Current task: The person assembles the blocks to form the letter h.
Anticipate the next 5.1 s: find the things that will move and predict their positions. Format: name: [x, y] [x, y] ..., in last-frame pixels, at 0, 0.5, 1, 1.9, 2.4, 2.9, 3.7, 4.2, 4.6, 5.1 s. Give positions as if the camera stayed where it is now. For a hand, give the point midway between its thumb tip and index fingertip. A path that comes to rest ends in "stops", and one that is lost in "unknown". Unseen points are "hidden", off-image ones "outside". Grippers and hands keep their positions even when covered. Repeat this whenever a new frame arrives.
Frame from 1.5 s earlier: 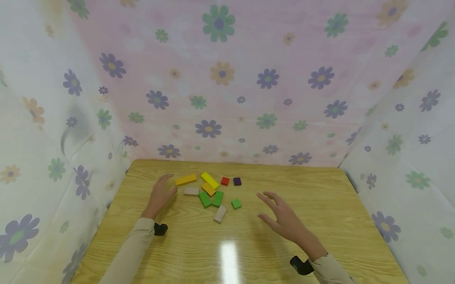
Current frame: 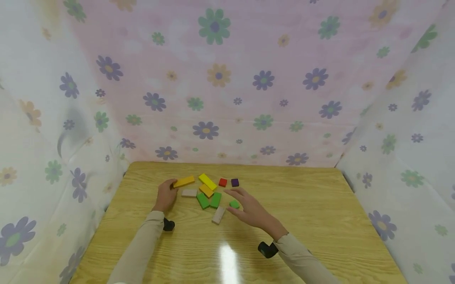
long orange block: [184, 181] [180, 182] [172, 184] [164, 194] [162, 211] [163, 229] [170, 246] [162, 250] stops
left hand: [181, 184] [177, 186] [171, 191] [163, 205] [163, 224] [165, 243] [173, 261] [169, 265] [170, 250] [169, 249]
right hand: [229, 200] [223, 197] [221, 195] [214, 193] [211, 191] [207, 190] [203, 184] [209, 187] stops

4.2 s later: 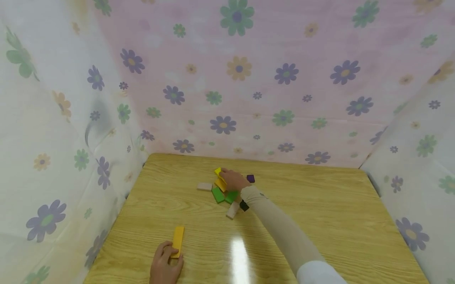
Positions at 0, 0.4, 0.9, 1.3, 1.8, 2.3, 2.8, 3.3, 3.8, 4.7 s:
long yellow block: [219, 172] [218, 174] [223, 176] [227, 178] [228, 174] [227, 174] [224, 177] [217, 181] [211, 185] [195, 192]
left hand: [184, 256] [186, 242] [184, 241] [183, 242] stops
right hand: [225, 182] [223, 182] [226, 181] [228, 182] [230, 176] [228, 176] [225, 178] [218, 181] [211, 185] [195, 193]

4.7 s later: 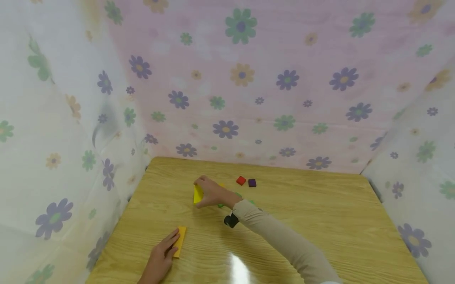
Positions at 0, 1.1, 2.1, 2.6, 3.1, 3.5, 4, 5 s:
long yellow block: [198, 194] [190, 207] [184, 215] [184, 216] [187, 213] stops
left hand: [182, 243] [182, 241] [183, 242] [184, 239] [189, 227] [189, 227] unknown
right hand: [198, 196] [191, 208] [184, 215] [186, 215] [193, 211] [203, 202] [211, 198] [222, 197]

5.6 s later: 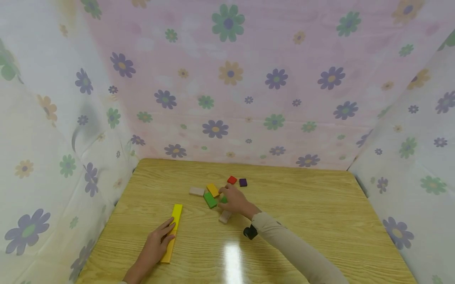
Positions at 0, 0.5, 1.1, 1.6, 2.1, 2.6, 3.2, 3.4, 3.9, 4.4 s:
green rectangular block: [224, 200] [224, 200] [226, 199] [224, 194] [217, 192] [209, 192] [202, 192] [199, 192] [193, 193] [185, 193]
right hand: [222, 200] [225, 203] [229, 202] [225, 196] [219, 194] [210, 192] [203, 193] [200, 194] [193, 194] [185, 195]

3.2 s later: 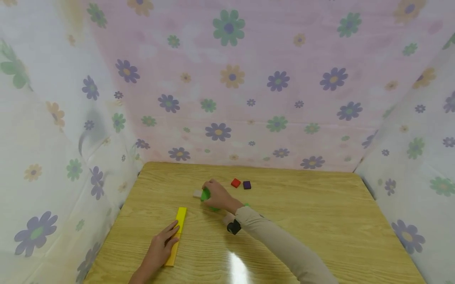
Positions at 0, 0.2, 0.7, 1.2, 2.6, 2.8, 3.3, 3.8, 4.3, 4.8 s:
green rectangular block: [205, 194] [202, 195] [196, 196] [189, 196] [183, 201] stops
right hand: [206, 196] [203, 196] [197, 197] [189, 198] [185, 202] [188, 200] [195, 194] [201, 195] [210, 199] [215, 205]

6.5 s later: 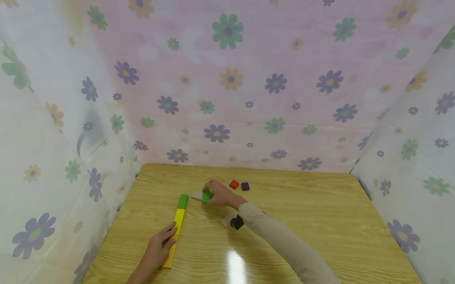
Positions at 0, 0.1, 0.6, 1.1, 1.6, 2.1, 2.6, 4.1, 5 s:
green rectangular block: [206, 196] [204, 196] [200, 191] [194, 188] [190, 186] [183, 188] stops
right hand: [208, 198] [207, 198] [202, 194] [196, 190] [192, 188] [186, 189] [186, 189] [197, 185] [210, 197]

